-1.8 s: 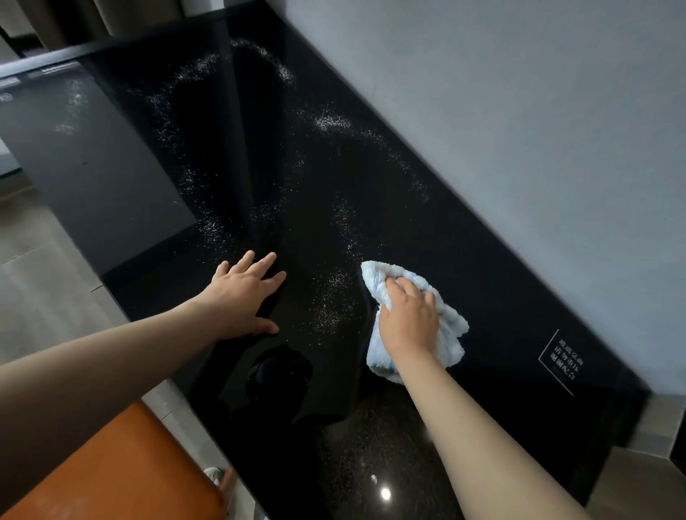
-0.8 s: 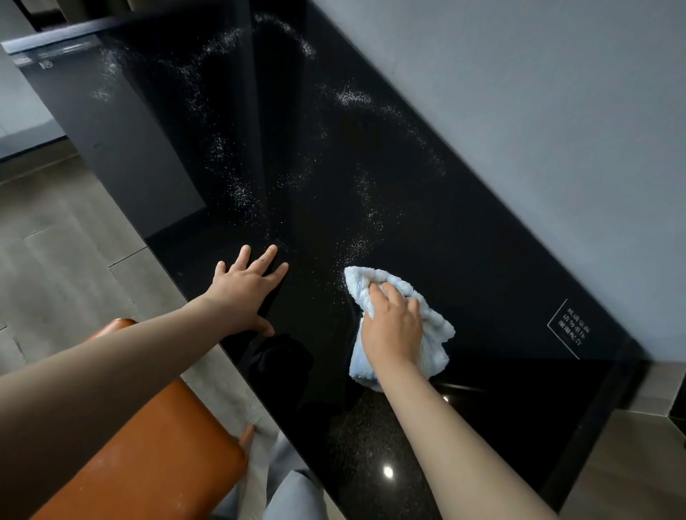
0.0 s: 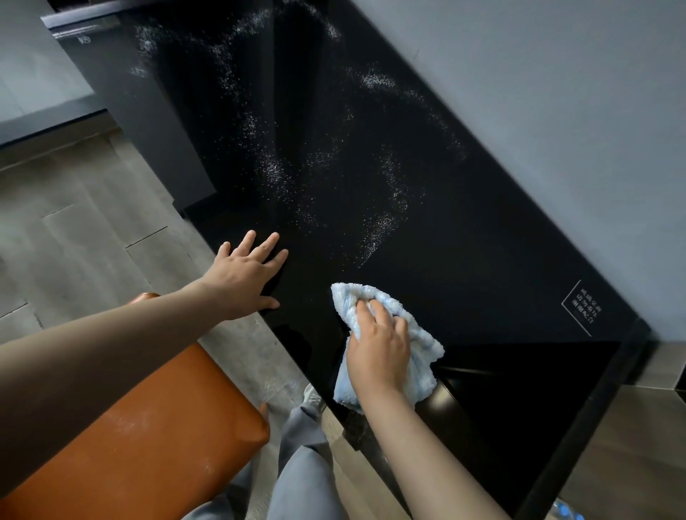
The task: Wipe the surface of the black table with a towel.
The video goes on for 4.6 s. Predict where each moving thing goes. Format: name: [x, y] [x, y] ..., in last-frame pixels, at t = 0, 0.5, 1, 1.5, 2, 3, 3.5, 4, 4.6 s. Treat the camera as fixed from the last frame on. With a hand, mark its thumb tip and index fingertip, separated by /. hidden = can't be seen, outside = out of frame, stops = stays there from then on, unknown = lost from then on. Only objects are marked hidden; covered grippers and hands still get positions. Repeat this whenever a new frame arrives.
light blue towel: [384, 343] [355, 378] [331, 402] [289, 443] [291, 473] outside hidden hidden hidden
left hand: [281, 301]/[287, 245] [274, 310]/[283, 250] [266, 308]/[281, 252] [225, 339]/[241, 286] [166, 416]/[177, 358] outside unknown
right hand: [356, 330]/[362, 296] [324, 366]/[332, 329] [301, 391]/[310, 350] [265, 414]/[270, 375] [267, 428]/[268, 389] outside unknown

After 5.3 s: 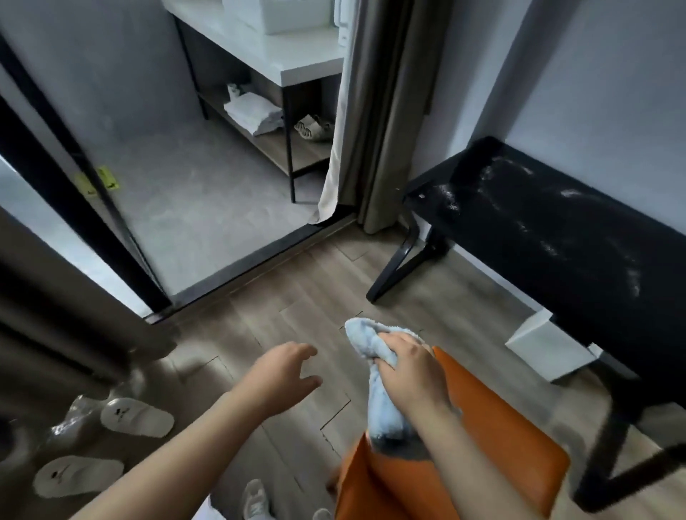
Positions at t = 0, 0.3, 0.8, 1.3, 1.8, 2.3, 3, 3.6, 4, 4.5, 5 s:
light blue towel: [392, 388] [374, 332] [399, 275] [494, 231] [546, 201] [605, 211] [677, 227] [675, 235] [668, 237] [666, 243] [661, 250]
left hand: [324, 372]/[319, 342] [313, 305]/[316, 284] [357, 235]/[364, 225] [449, 191]/[458, 183] [506, 167]/[516, 164] [551, 177]/[558, 176] [597, 217]/[603, 202] [570, 234]/[593, 215] stops
right hand: [383, 353]/[376, 347] [370, 303]/[367, 293] [407, 250]/[404, 247] [504, 210]/[509, 202] [563, 185]/[561, 181] [617, 196]/[624, 194] [680, 209]/outside [678, 215]/[681, 217] [668, 219]/[669, 221] [661, 226]/[658, 228] [651, 233]/[653, 232]

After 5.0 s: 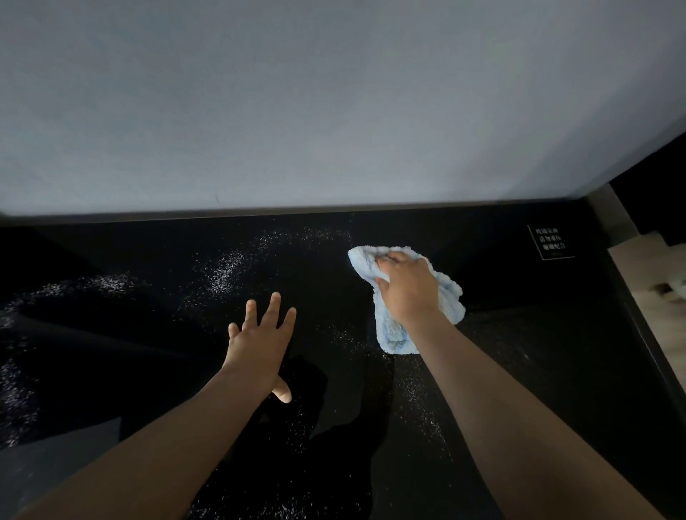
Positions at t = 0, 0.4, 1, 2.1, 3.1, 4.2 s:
light blue towel: [407, 297] [411, 326] [416, 371] [430, 488] outside outside
left hand: [288, 398]/[291, 304] [288, 398]/[291, 304] [287, 398]/[292, 304] outside/[301, 391] outside/[304, 397] outside/[302, 396]
right hand: [380, 273]/[378, 257] [384, 303]/[383, 283] [388, 344]/[389, 317] [402, 448]/[406, 414] outside outside

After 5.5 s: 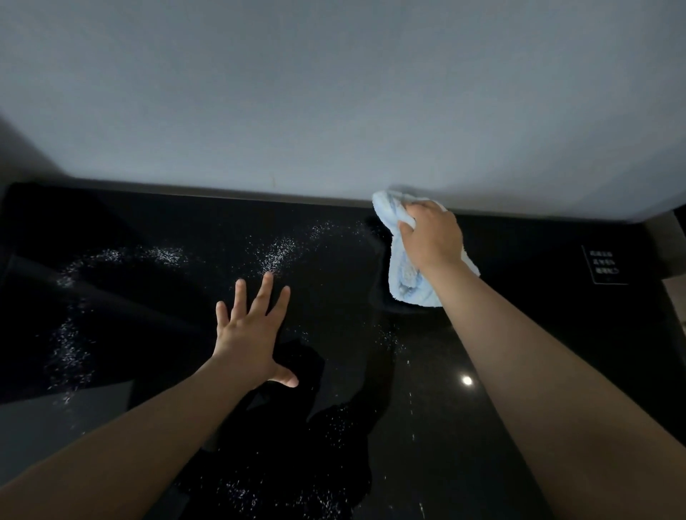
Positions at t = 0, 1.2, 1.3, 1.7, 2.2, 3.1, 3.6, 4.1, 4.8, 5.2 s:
light blue towel: [420, 251] [419, 276] [419, 282] [421, 318] [421, 369] [417, 456] outside outside outside outside
left hand: [299, 383]/[284, 283] [298, 384]/[284, 283] [297, 384]/[284, 283] [298, 384]/[285, 283] [296, 384]/[286, 284] [297, 499]/[301, 378] [288, 507]/[299, 381] [287, 512]/[301, 384] [287, 518]/[302, 386] [287, 518]/[302, 386]
right hand: [403, 220]/[408, 212] [393, 249]/[399, 243] [392, 256]/[398, 249] [394, 292]/[397, 277] [392, 341]/[397, 316] [389, 422]/[395, 386] [393, 490]/[398, 446] outside/[409, 516] outside outside

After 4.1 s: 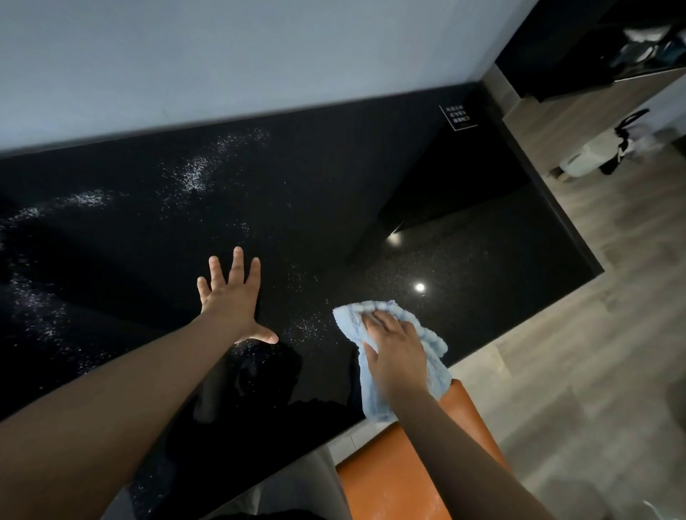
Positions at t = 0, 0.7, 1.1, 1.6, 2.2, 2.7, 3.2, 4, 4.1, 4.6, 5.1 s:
light blue towel: [393, 356] [417, 424] [433, 451] [385, 301] [315, 174] [289, 141] [281, 140] [295, 175] [297, 180] [306, 209] [316, 239]
left hand: [278, 341]/[254, 258] [279, 343]/[256, 257] [279, 343]/[255, 257] [255, 312]/[223, 247] [229, 287]/[177, 216] [233, 298]/[174, 224] stops
right hand: [369, 339]/[365, 310] [399, 397]/[398, 370] [417, 413]/[419, 386] [372, 270]/[374, 244] [289, 152]/[290, 135] [263, 119]/[262, 111] [255, 119]/[254, 110] [265, 163]/[264, 155] [267, 170]/[265, 161] [276, 199]/[272, 184] [288, 232]/[282, 213]

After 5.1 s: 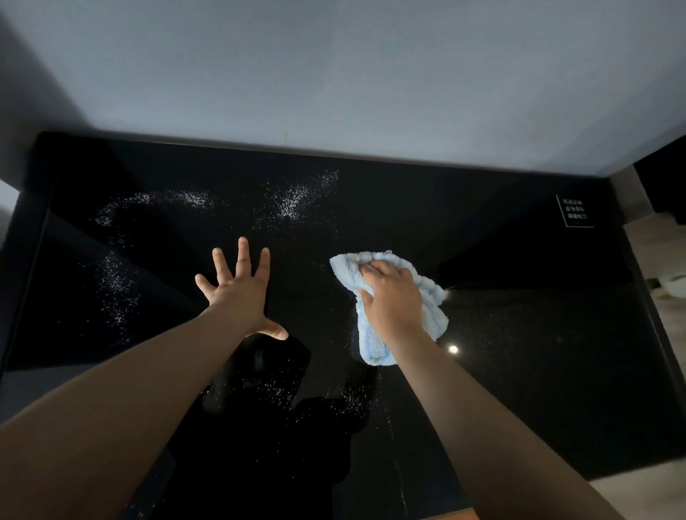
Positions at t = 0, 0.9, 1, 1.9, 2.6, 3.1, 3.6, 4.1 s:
light blue towel: [389, 306] [393, 373] [394, 379] [399, 477] outside outside outside [398, 408]
left hand: [289, 341]/[264, 249] [283, 372]/[263, 292] [280, 395]/[265, 306] [264, 450]/[272, 335] [263, 455]/[273, 337] [261, 460]/[272, 339] [261, 454]/[273, 337] [241, 378]/[232, 299]
right hand: [363, 289]/[363, 266] [366, 355]/[368, 325] [368, 360]/[368, 331] [376, 452]/[375, 415] outside/[383, 485] outside outside [382, 369]/[383, 343]

